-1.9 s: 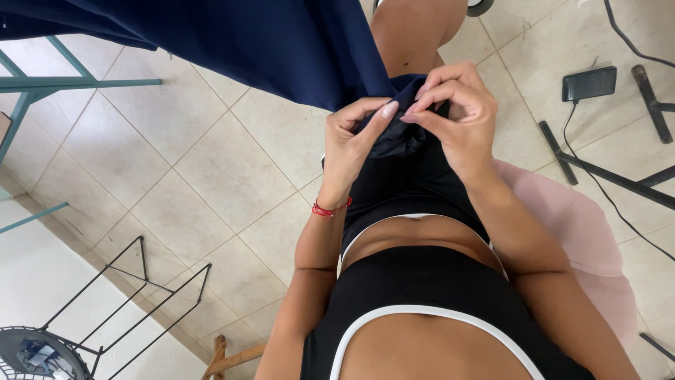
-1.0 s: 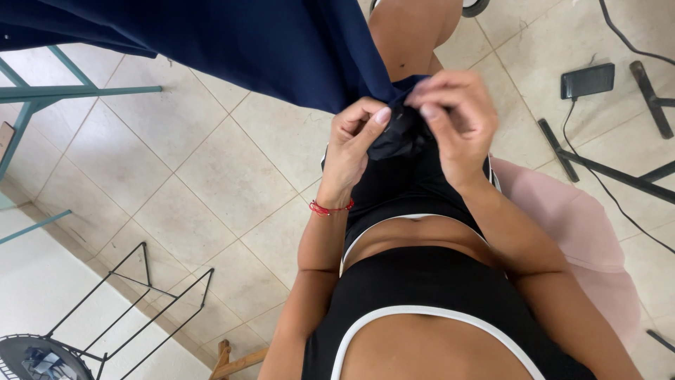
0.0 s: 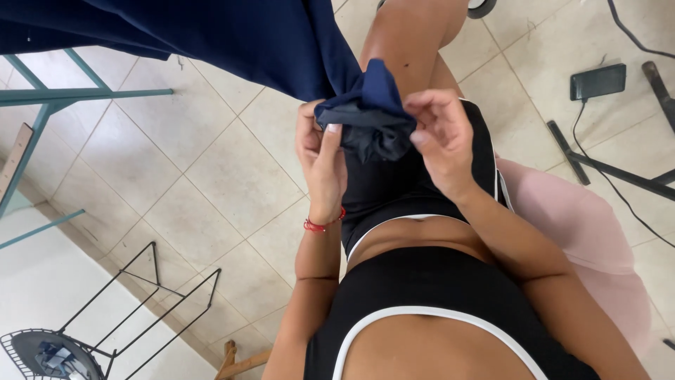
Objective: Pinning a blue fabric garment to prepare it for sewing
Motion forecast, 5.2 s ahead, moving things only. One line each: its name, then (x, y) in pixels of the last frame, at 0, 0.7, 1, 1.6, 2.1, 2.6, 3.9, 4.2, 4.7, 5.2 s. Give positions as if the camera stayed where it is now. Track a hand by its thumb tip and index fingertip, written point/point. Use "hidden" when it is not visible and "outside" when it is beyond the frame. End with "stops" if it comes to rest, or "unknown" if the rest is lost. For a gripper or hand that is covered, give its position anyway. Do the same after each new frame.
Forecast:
navy blue garment: (280, 51) (282, 51) (281, 57) (294, 72) stops
left hand: (331, 121)/(328, 109) (363, 119)/(361, 109) (350, 121)/(358, 123) (375, 147)/(378, 148) (372, 157)/(383, 160) (380, 145)/(380, 134) (381, 139)/(372, 125) (386, 134)/(376, 118) (386, 137)/(375, 123) (385, 142)/(374, 117)
right hand: (419, 130)/(422, 97) (396, 117)/(416, 95) (404, 111)/(406, 88) (409, 138)/(421, 128) (397, 146)/(396, 136) (395, 146)/(391, 140) (401, 136)/(403, 137) (400, 129)/(400, 128) (399, 119)/(405, 118) (393, 128)/(400, 130)

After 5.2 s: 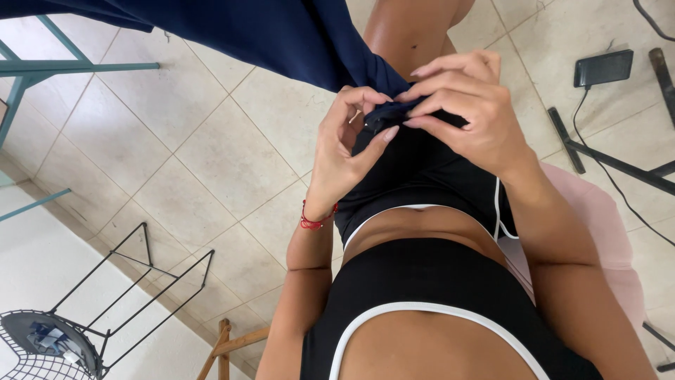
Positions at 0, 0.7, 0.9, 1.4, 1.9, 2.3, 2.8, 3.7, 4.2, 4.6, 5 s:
navy blue garment: (293, 44) (283, 42) (282, 41) (279, 40) (276, 39) (278, 39) (275, 41) (286, 46) (289, 41) stops
left hand: (395, 128)/(384, 101) (397, 113)/(394, 105) (397, 112)/(391, 105) (395, 97)/(394, 96) (385, 106)/(390, 99) (389, 118)/(400, 110) (395, 113)/(391, 86) (390, 140)/(382, 119) (407, 117)/(402, 98) (393, 102)/(396, 110) (391, 97)/(396, 107)
right hand: (403, 112)/(411, 116) (416, 82)/(427, 88) (420, 84)/(425, 93) (402, 96)/(413, 86) (414, 88)/(419, 70) (409, 100)/(405, 97) (406, 107)/(416, 86) (415, 73)/(418, 54) (407, 85)/(409, 55) (404, 95)/(403, 78) (401, 100)/(412, 89)

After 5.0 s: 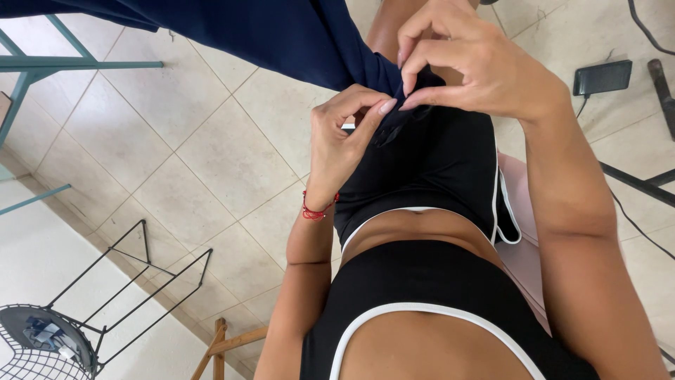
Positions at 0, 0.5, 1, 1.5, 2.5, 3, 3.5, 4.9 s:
navy blue garment: (290, 42) (291, 40) (287, 41) (287, 38) outside outside outside (245, 5)
left hand: (391, 101)/(395, 111) (391, 100)/(394, 108) (397, 125)/(397, 100) (385, 120)/(390, 97) (380, 83)/(379, 85) (386, 73)/(385, 71) (406, 85)/(405, 86) (397, 97)/(399, 100)
right hand: (400, 104)/(411, 93) (403, 104)/(417, 94) (407, 93)/(423, 86) (408, 82)/(430, 75) unknown

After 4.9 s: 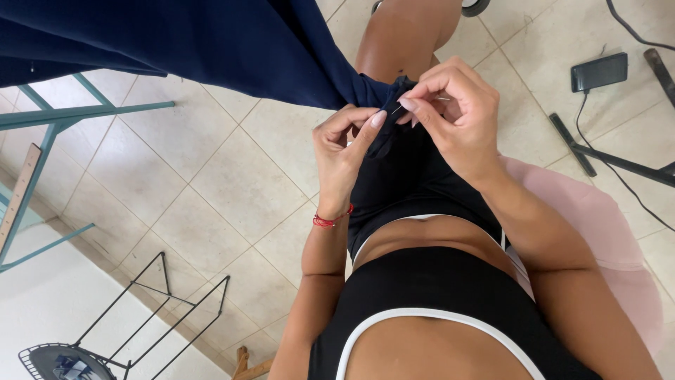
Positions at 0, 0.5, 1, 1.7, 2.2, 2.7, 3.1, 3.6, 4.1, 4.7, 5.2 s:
navy blue garment: (237, 51) (240, 54) (242, 55) (279, 76) (287, 84) (297, 81) (297, 79) (293, 76) (286, 70) (283, 68) (277, 70)
silver sewing pin: (397, 109) (396, 112) (389, 112) hidden hidden hidden hidden (415, 136) (407, 128) hidden hidden
left hand: (383, 116)/(385, 118) (384, 117)/(386, 122) (381, 117)/(382, 119) (365, 155)/(367, 150) (366, 181)/(365, 175) (369, 164)/(367, 157) (373, 166)/(368, 153) (368, 169)/(366, 165) (350, 167)/(348, 163) (362, 172)/(348, 166) (363, 176)/(343, 177)
right hand: (401, 95)/(409, 100) (398, 99)/(407, 102) (400, 107)/(397, 106) (387, 138)/(393, 127) (414, 130)/(411, 132) (418, 155)/(421, 150) (421, 148)/(418, 144) (433, 137)/(435, 107) (423, 132)/(425, 115) (407, 132)/(408, 133) (504, 225)/(521, 232)

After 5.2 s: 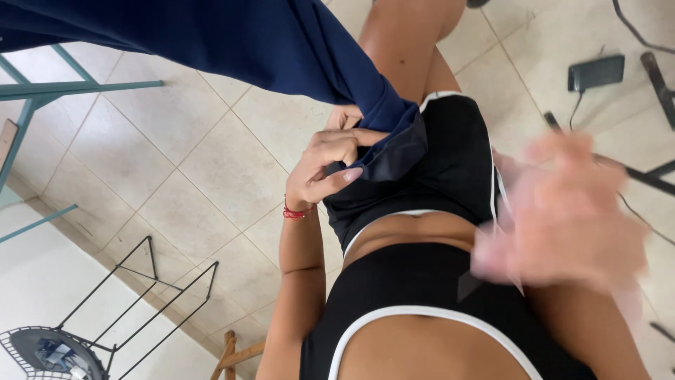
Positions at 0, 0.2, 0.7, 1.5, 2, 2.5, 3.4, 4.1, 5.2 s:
navy blue garment: (274, 55) (271, 54) (268, 51) (283, 46) (284, 48) (285, 48) (287, 45) (271, 44) (285, 59)
left hand: (361, 171)/(340, 171) (368, 170)/(352, 174) (369, 172)/(367, 169) (370, 153)/(367, 158) (365, 147)/(367, 154) (356, 145)/(364, 152) (399, 127)/(392, 138) (396, 113)/(391, 114) (385, 127)/(380, 127)
right hand: (500, 223)/(516, 230) (606, 239)/(610, 232) (431, 125)/(416, 92) (441, 136)/(434, 122) (441, 131)/(448, 135) (463, 106)/(464, 118) (475, 68)/(480, 90) (464, 111)/(462, 119) (403, 105)/(408, 112)

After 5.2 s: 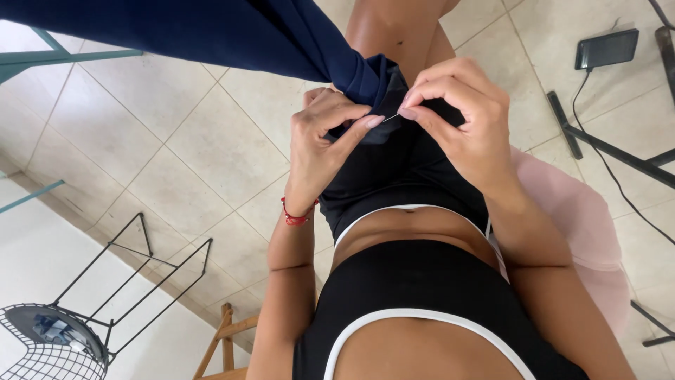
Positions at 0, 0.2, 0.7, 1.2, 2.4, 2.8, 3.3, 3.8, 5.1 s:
navy blue garment: (269, 40) (269, 39) (269, 41) (267, 44) (250, 41) (262, 46) (265, 42) stops
silver sewing pin: (391, 117) (391, 113) (388, 118) (389, 120) (328, 164) hidden hidden hidden (369, 151)
left hand: (381, 120)/(376, 120) (380, 118)/(376, 121) (377, 122)/(378, 125) (377, 122)/(380, 127) (312, 156)/(326, 160) (375, 167)/(368, 162) (383, 164)/(378, 158) (386, 169)/(379, 161) (411, 157)/(399, 115)
right hand: (402, 98)/(407, 106) (399, 93)/(408, 100) (397, 100)/(404, 108) (394, 103)/(402, 111) (406, 136)/(393, 104) (425, 124)/(423, 118) (413, 152)/(414, 130) (408, 124)/(425, 127) (451, 110)/(448, 85)

